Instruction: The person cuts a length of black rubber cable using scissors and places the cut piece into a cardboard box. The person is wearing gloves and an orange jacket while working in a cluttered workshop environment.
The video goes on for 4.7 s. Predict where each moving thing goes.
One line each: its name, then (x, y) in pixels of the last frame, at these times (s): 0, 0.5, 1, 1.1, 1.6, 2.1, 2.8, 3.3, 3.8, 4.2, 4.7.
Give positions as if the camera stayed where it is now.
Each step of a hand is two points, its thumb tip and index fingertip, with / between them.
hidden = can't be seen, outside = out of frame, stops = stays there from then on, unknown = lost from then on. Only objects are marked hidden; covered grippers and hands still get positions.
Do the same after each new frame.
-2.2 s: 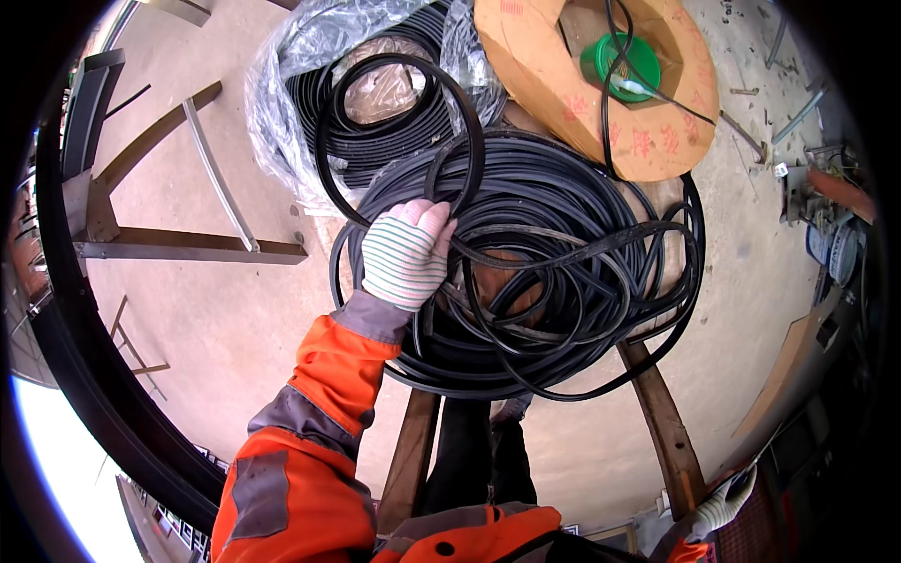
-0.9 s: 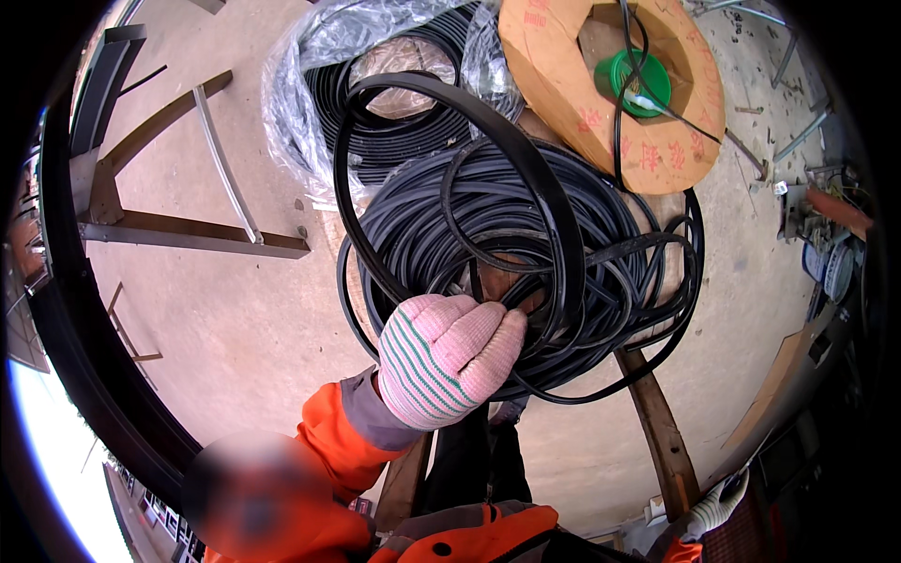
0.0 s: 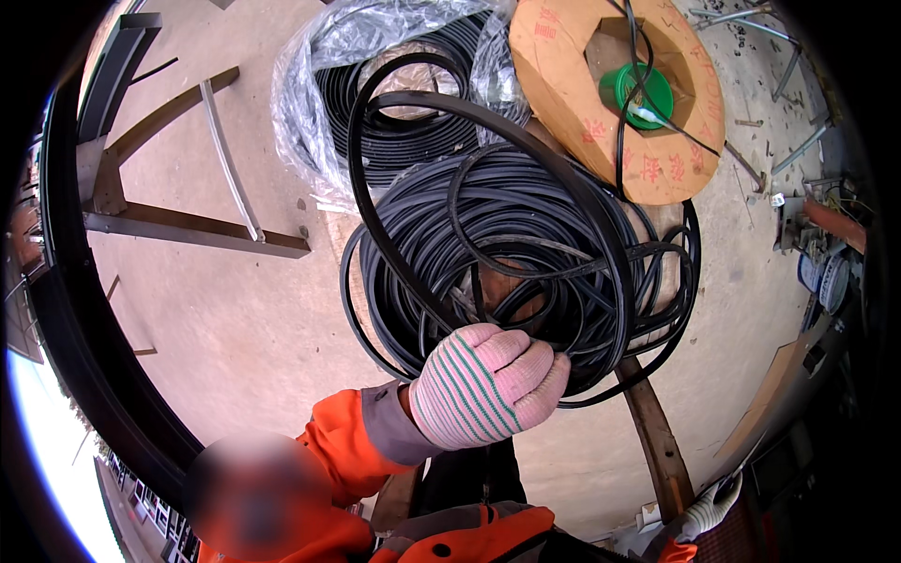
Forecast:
metal scissors with dark handles: (736, 474) (736, 474) (737, 479) (739, 479) (736, 482) (732, 491) (736, 482) (736, 482) (734, 469) (734, 454) (751, 436)
glossy black rubber seal strip: (479, 113) (435, 53) (469, 63) (468, 62) (493, 61) (518, 43) (488, 86) (463, 71) (374, 183) (405, 325) outside
left hand: (533, 388)/(562, 365) (486, 232)/(484, 206) (378, 121)/(371, 109) (350, 114)/(338, 102) (365, 106)/(350, 97) (391, 98)/(389, 94) (413, 126)/(411, 117) (439, 120)/(434, 112) (510, 316)/(507, 297) (528, 490)/(528, 469) outside
right hand: (719, 480)/(739, 472) (719, 481)/(739, 474) (722, 489)/(741, 480) (724, 489)/(742, 479) (721, 486)/(737, 481) (718, 494)/(732, 490) (722, 485)/(738, 481) (714, 489)/(736, 481) (717, 477)/(738, 465) (721, 462)/(737, 455) (738, 437)/(752, 428)

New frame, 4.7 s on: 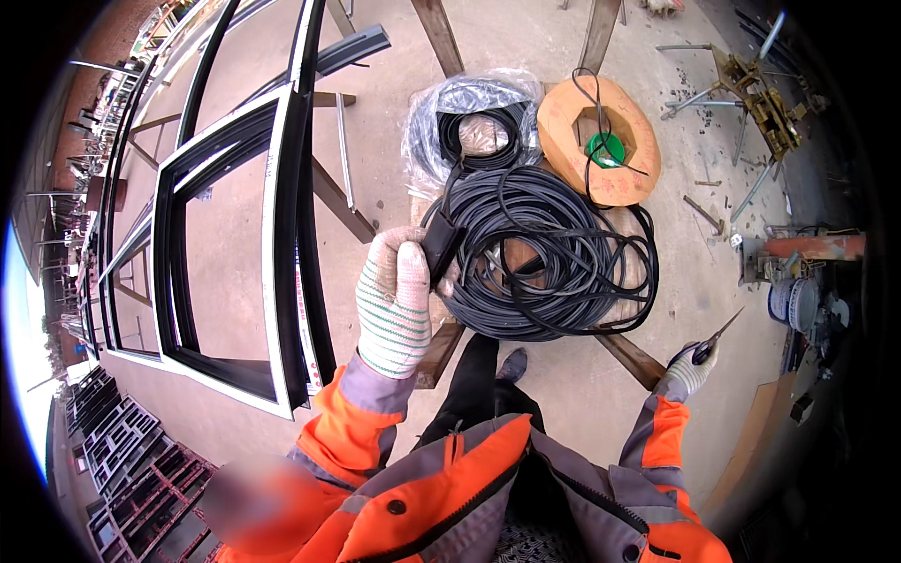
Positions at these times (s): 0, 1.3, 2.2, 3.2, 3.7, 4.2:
metal scissors with dark handles: (711, 342) (280, 371) (254, 367) (254, 372) stops
glossy black rubber seal strip: (445, 225) (232, 363) (239, 377) (231, 375) stops
left hand: (412, 243)/(427, 238) (185, 335)/(197, 326) (219, 374)/(216, 360) (215, 373)/(219, 367) (213, 373)/(217, 368) (213, 391)/(217, 366)
right hand: (699, 341)/(711, 340) (276, 397)/(282, 361) (263, 383)/(262, 361) (258, 385)/(256, 364) stops

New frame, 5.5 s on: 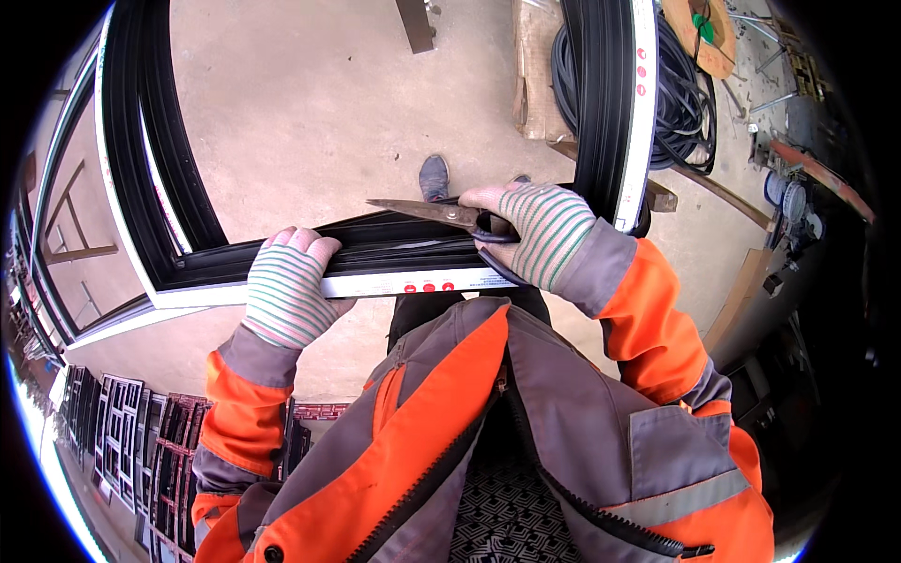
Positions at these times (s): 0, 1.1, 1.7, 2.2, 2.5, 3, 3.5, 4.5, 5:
metal scissors with dark handles: (453, 215) (474, 211) (469, 213) (463, 213) (463, 212) (545, 101) (597, 3) (664, 103) (676, 283)
glossy black rubber seal strip: (401, 242) (414, 238) (424, 235) (453, 237) (454, 233) (514, 231) (524, 242) (526, 219) (700, 122)
left hand: (344, 289)/(336, 245) (335, 286)/(326, 246) (345, 285)/(341, 241) (406, 286)/(399, 244) (410, 288)/(404, 239) (437, 280)/(431, 245) (392, 251)/(387, 236) (498, 265)/(485, 266) (772, 203)/(722, 189)
right hand: (492, 235)/(477, 201) (507, 237)/(496, 200) (504, 236)/(491, 201) (500, 237)/(486, 203) (497, 238)/(487, 203) (557, 144)/(556, 91) (601, 27)/outside (661, 159)/(672, 108) (666, 291)/(670, 284)

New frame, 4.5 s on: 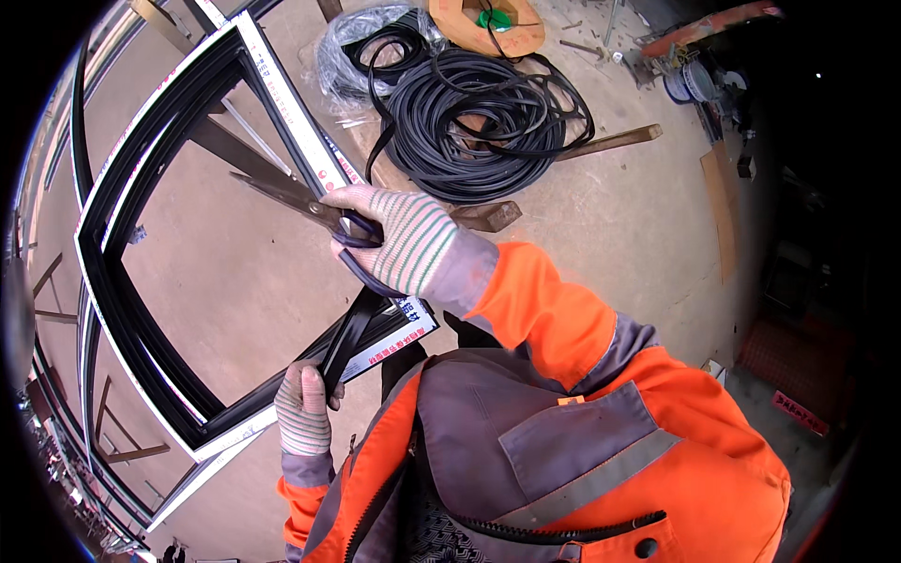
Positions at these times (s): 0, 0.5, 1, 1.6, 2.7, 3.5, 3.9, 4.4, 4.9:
metal scissors with dark handles: (318, 211) (604, 260) (605, 314) (617, 232) (596, 251) (596, 266) (591, 242) (617, 230) (618, 238)
glossy black rubber seal strip: (355, 321) (358, 175) outside outside (361, 46) stops
long dark gray-black rubber strip: (580, 138) (580, 138) (580, 138) (580, 138) (580, 138) (564, 139) (588, 132) (654, 68) (740, 70)
left hand: (309, 365)/(326, 367) (326, 231)/(357, 232) unknown
right hand: (343, 243)/(336, 201) (591, 276)/(594, 265) (592, 317)/(594, 319) (606, 248)/(608, 246) (586, 271)/(588, 268) (588, 286)/(590, 284) (586, 264)/(586, 261) (608, 247)/(607, 243) (608, 250)/(607, 248)

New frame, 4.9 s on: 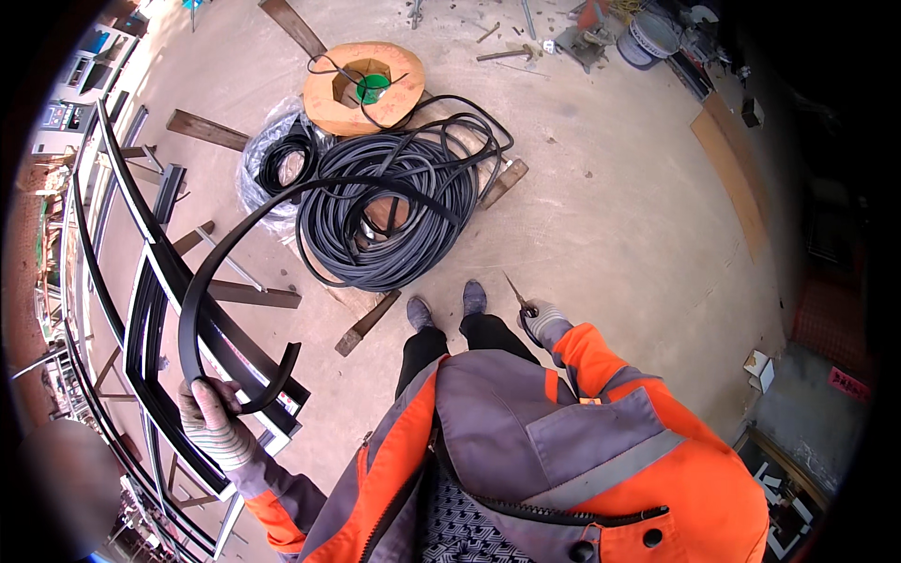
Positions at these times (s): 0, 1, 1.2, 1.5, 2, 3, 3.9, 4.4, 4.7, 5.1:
metal scissors with dark handles: (522, 304) (475, 263) (455, 255) (435, 240) (406, 228) (419, 229) stops
long dark gray-black rubber strip: (268, 207) (221, 342) (252, 294) (272, 245) (287, 227) (293, 207) (277, 199) (271, 220) (272, 226) (280, 214)
left hand: (198, 381)/(211, 379) (259, 402)/(263, 403) (289, 376)/(291, 380) (315, 357)/(316, 364) (322, 353)/(320, 364) (322, 354)/(321, 366) (326, 341)/(325, 352) stops
right hand: (518, 317)/(523, 311) (469, 276)/(479, 264) (453, 268)/(462, 260) (436, 253)/(446, 245) (423, 233)/(420, 226) (461, 171)/(483, 165) (323, 208)/(323, 195) (310, 238)/(311, 230) (356, 210)/(357, 197) (315, 232)/(319, 219)

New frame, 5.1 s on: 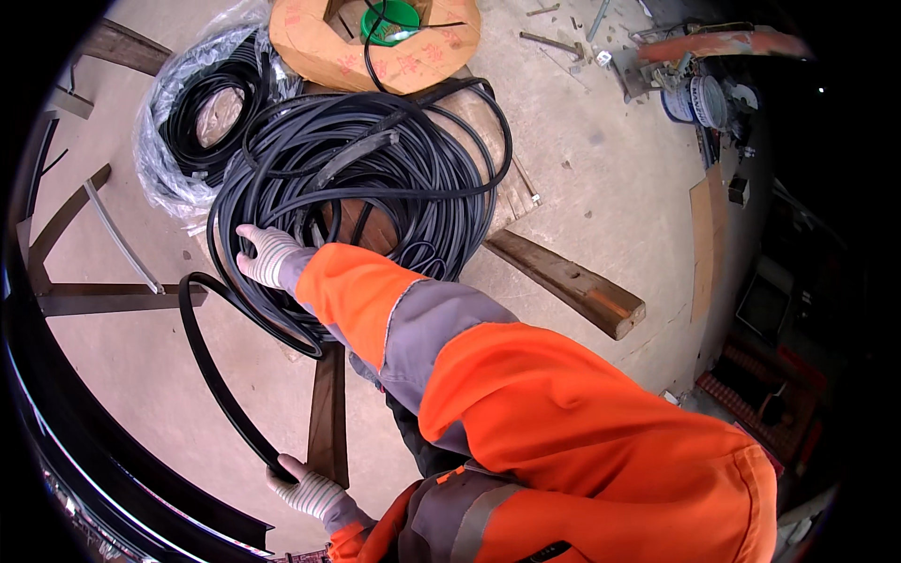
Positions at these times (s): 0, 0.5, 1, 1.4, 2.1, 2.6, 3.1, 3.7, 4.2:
long dark gray-black rubber strip: (186, 283) (189, 277) (195, 268) (199, 260) (199, 249) (188, 277) (187, 268) (187, 272) (185, 279)
right hand: (243, 257)/(249, 228) (307, 245)/(310, 232) (358, 199)/(363, 205) (468, 124)/(476, 130) (526, 100)/(507, 98) (347, 296)/(364, 288) (389, 139)/(386, 124) (316, 241)/(326, 226) (231, 308)/(248, 293)

